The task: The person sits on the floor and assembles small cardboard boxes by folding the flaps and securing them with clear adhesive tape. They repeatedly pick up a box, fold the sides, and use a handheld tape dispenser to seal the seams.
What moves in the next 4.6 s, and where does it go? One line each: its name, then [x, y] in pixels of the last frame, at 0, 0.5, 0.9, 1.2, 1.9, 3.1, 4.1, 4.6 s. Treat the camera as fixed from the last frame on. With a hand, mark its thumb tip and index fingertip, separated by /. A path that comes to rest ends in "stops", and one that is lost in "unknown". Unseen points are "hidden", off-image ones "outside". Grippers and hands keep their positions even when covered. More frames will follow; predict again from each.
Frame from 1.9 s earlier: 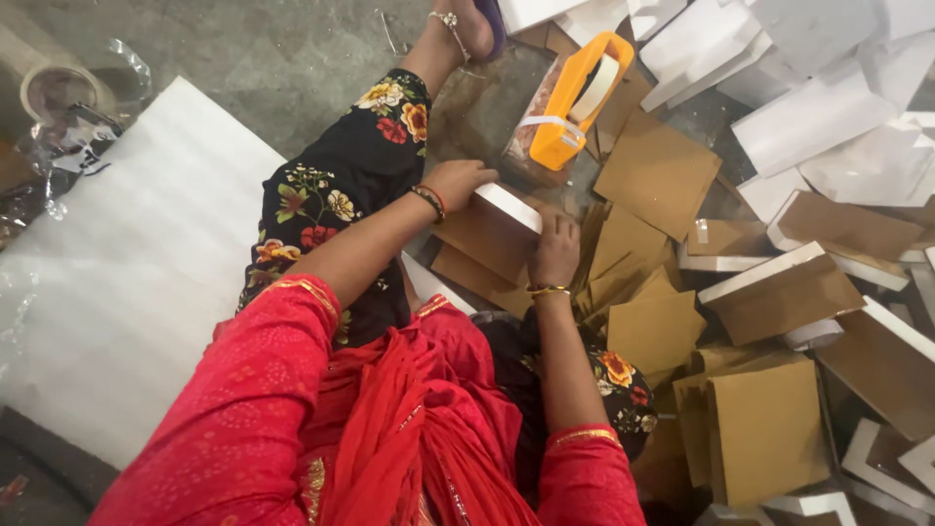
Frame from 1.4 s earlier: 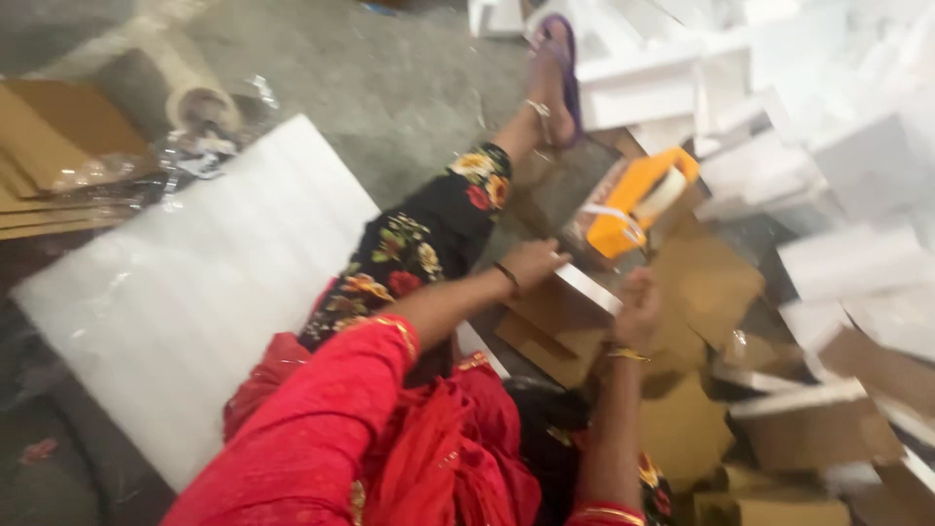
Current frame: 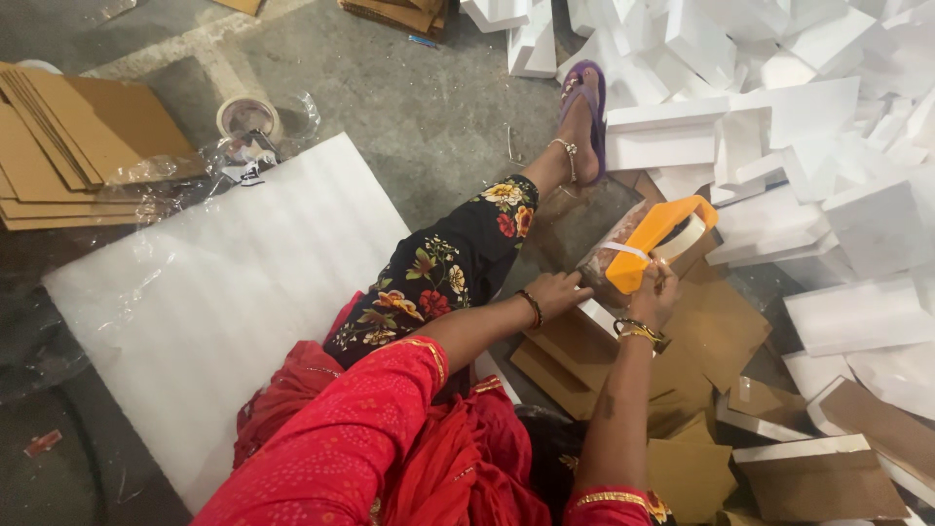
white foam corner with cardboard lining: [587, 330] [582, 331] [580, 343] [604, 337] [597, 336] [615, 361] [548, 286] [545, 280]
left hand: [573, 298]/[585, 294] [572, 297]/[584, 292] [572, 304]/[582, 304] [575, 296]/[590, 286] [585, 322]/[580, 290] [569, 323]/[582, 323] [585, 303]/[604, 294] [578, 291]/[580, 288]
right hand: [650, 265]/[656, 261] [650, 266]/[652, 262] [650, 299]/[645, 292] [582, 328]/[580, 322] [564, 322]/[557, 336] [572, 363]/[601, 324] [651, 296]/[642, 290] [604, 321]/[594, 327]

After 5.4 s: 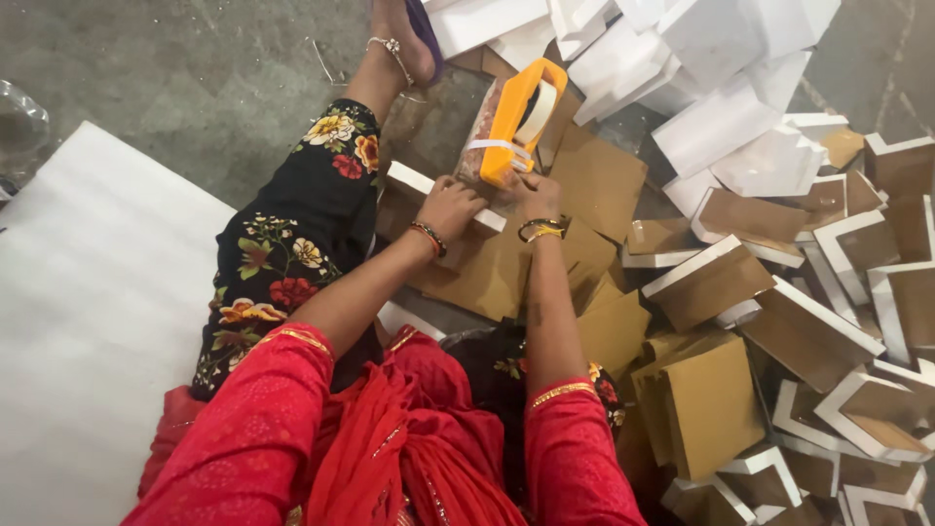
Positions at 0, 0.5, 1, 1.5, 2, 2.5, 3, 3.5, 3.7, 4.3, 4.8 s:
white foam corner with cardboard lining: [438, 212] [473, 222] [478, 211] [473, 223] [463, 224] [473, 218] [476, 230] [499, 227] [513, 252] stops
left hand: [475, 212]/[482, 210] [508, 258]/[520, 250] [506, 238]/[519, 229] [510, 237]/[533, 225] [480, 227]/[511, 200] [430, 190]/[438, 169] [434, 203]/[442, 186] [458, 206]/[463, 187] [479, 223]/[480, 213] [468, 224]/[478, 203] [479, 231]/[474, 206]
right hand: [514, 179]/[511, 180] [526, 242]/[530, 228] [530, 229]/[538, 205] [547, 221]/[539, 215] [498, 244]/[511, 224] [511, 238]/[520, 217] [538, 197]/[550, 200] [537, 149]/[535, 148] [494, 234]/[485, 236] [476, 241]/[475, 237] [467, 246]/[467, 249]

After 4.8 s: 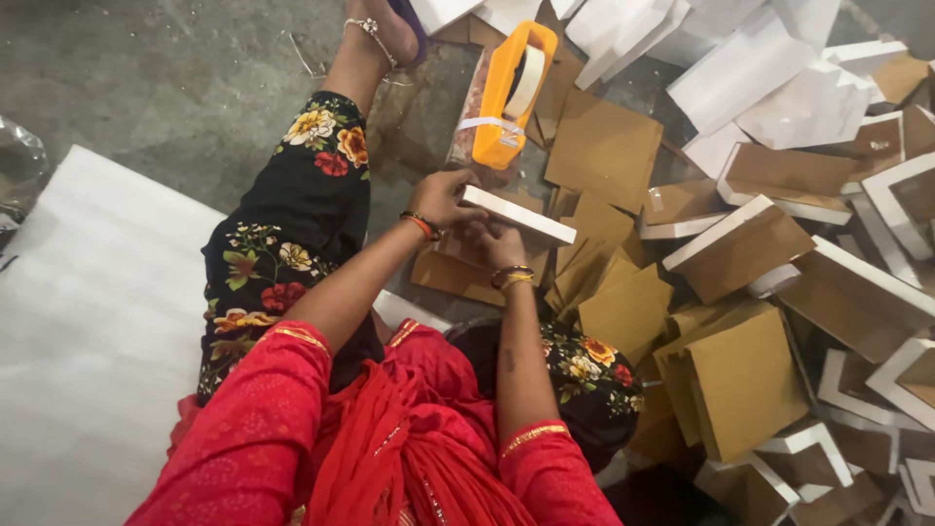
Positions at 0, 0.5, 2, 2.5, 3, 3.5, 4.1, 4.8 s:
white L-shaped foam piece: [614, 26] [614, 26] [614, 26] [623, 7] [657, 126] [468, 256] [450, 254] [459, 245]
white L-shaped foam piece: [633, 47] [633, 47] [633, 47] [650, 16] [683, 94] [651, 79] [639, 87] [639, 87]
left hand: [480, 214]/[473, 188] [461, 191]/[466, 185] [441, 258]/[448, 235] [451, 252]/[458, 234] [448, 248]/[453, 244] [439, 203]/[443, 181] [428, 189]/[439, 163] [444, 239]/[469, 210]
right hand: [473, 230]/[474, 232] [488, 172]/[496, 171] [641, 265]/[638, 258] [600, 46]/[632, 10] [678, 118]/[735, 111] [496, 252]/[506, 214] [484, 249]/[484, 225] [483, 235]/[488, 215]

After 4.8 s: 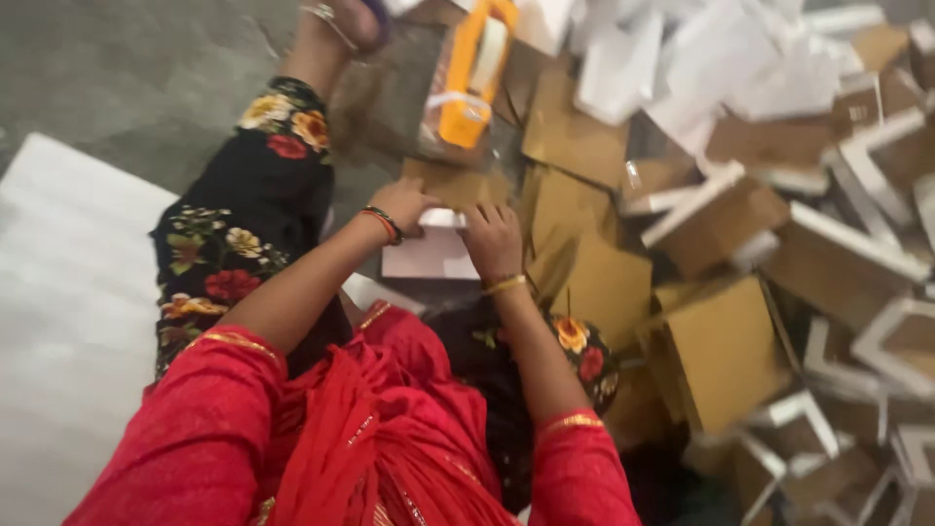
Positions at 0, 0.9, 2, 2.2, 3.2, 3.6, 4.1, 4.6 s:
white L-shaped foam piece: [431, 244] [446, 243] [462, 244] [464, 245] [453, 209] [464, 214] [455, 206] [412, 189]
folded brown cardboard sheet: [565, 222] [585, 262] [426, 262] [428, 262] [439, 242] [444, 249] [438, 240] [411, 227]
left hand: [421, 238]/[445, 208] [417, 226]/[439, 205] [447, 233]/[454, 220] [437, 251]/[453, 221] [417, 210]/[406, 124] [414, 220]/[428, 176] [408, 218]/[415, 195] [431, 217]/[449, 179]
right hand: [458, 233]/[462, 213] [541, 271]/[587, 235] [438, 285]/[427, 250] [428, 296]/[432, 259] [491, 229]/[497, 210] [490, 241]/[495, 222] [483, 240]/[495, 220] [461, 218]/[470, 201]

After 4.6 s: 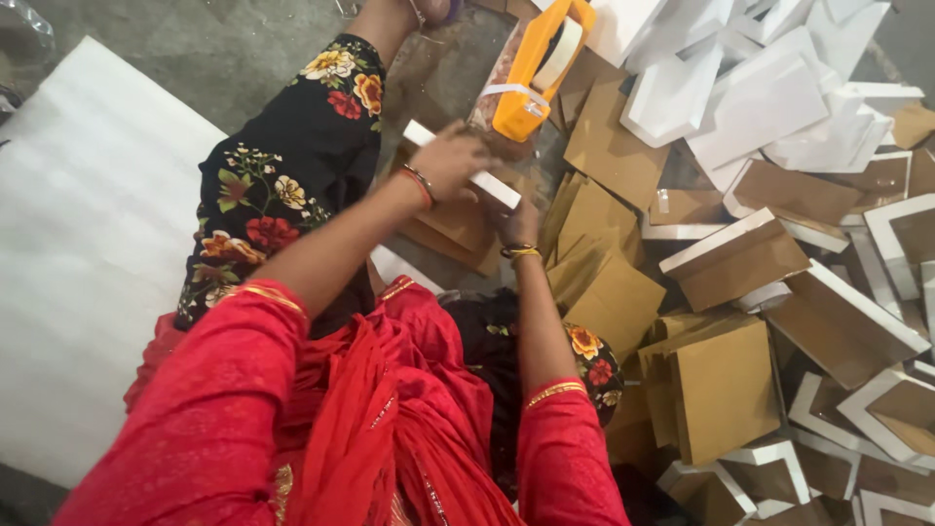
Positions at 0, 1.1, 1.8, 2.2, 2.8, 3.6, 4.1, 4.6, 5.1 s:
white L-shaped foam piece: [462, 168] [454, 155] [454, 151] [452, 151] [473, 181] [454, 201] [474, 159] [479, 149] [478, 149]
folded brown cardboard sheet: [447, 205] [435, 187] [436, 181] [438, 180] [453, 204] [450, 231] [470, 190] [475, 183] [473, 183]
brown cardboard sheet: hidden hidden hidden hidden [485, 164] [465, 161] [484, 153] [485, 148] [485, 144]
left hand: [471, 199]/[498, 165] [477, 170]/[491, 157] [475, 156]/[488, 151] [471, 157]/[488, 152] [488, 205]/[510, 210] [459, 219]/[483, 192] [481, 179]/[498, 160] [490, 174]/[504, 149] [477, 183]/[501, 150]
right hand: [492, 205]/[505, 189] [496, 191]/[496, 211] [517, 134]/[522, 146] [516, 134]/[525, 138] [533, 200]/[528, 191] [507, 201]/[500, 206] [564, 92]/[567, 109] [511, 200]/[533, 195] [533, 140]/[539, 151]

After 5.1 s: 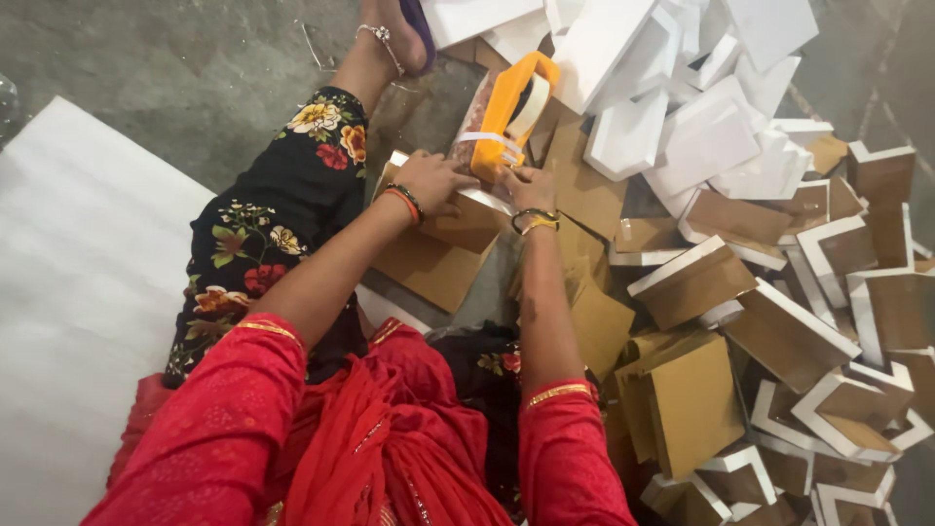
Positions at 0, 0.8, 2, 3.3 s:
white L-shaped foam piece: [453, 187] [438, 222] [487, 219] [497, 218]
folded brown cardboard sheet: [450, 219] [432, 262] [471, 246] [477, 244]
left hand: [454, 219]/[475, 186] [442, 227]/[465, 229] [456, 208]/[469, 183] [461, 207]/[469, 190]
right hand: [504, 175]/[510, 184] [476, 232]/[514, 211] [526, 138]/[521, 151] [504, 191]/[503, 209]

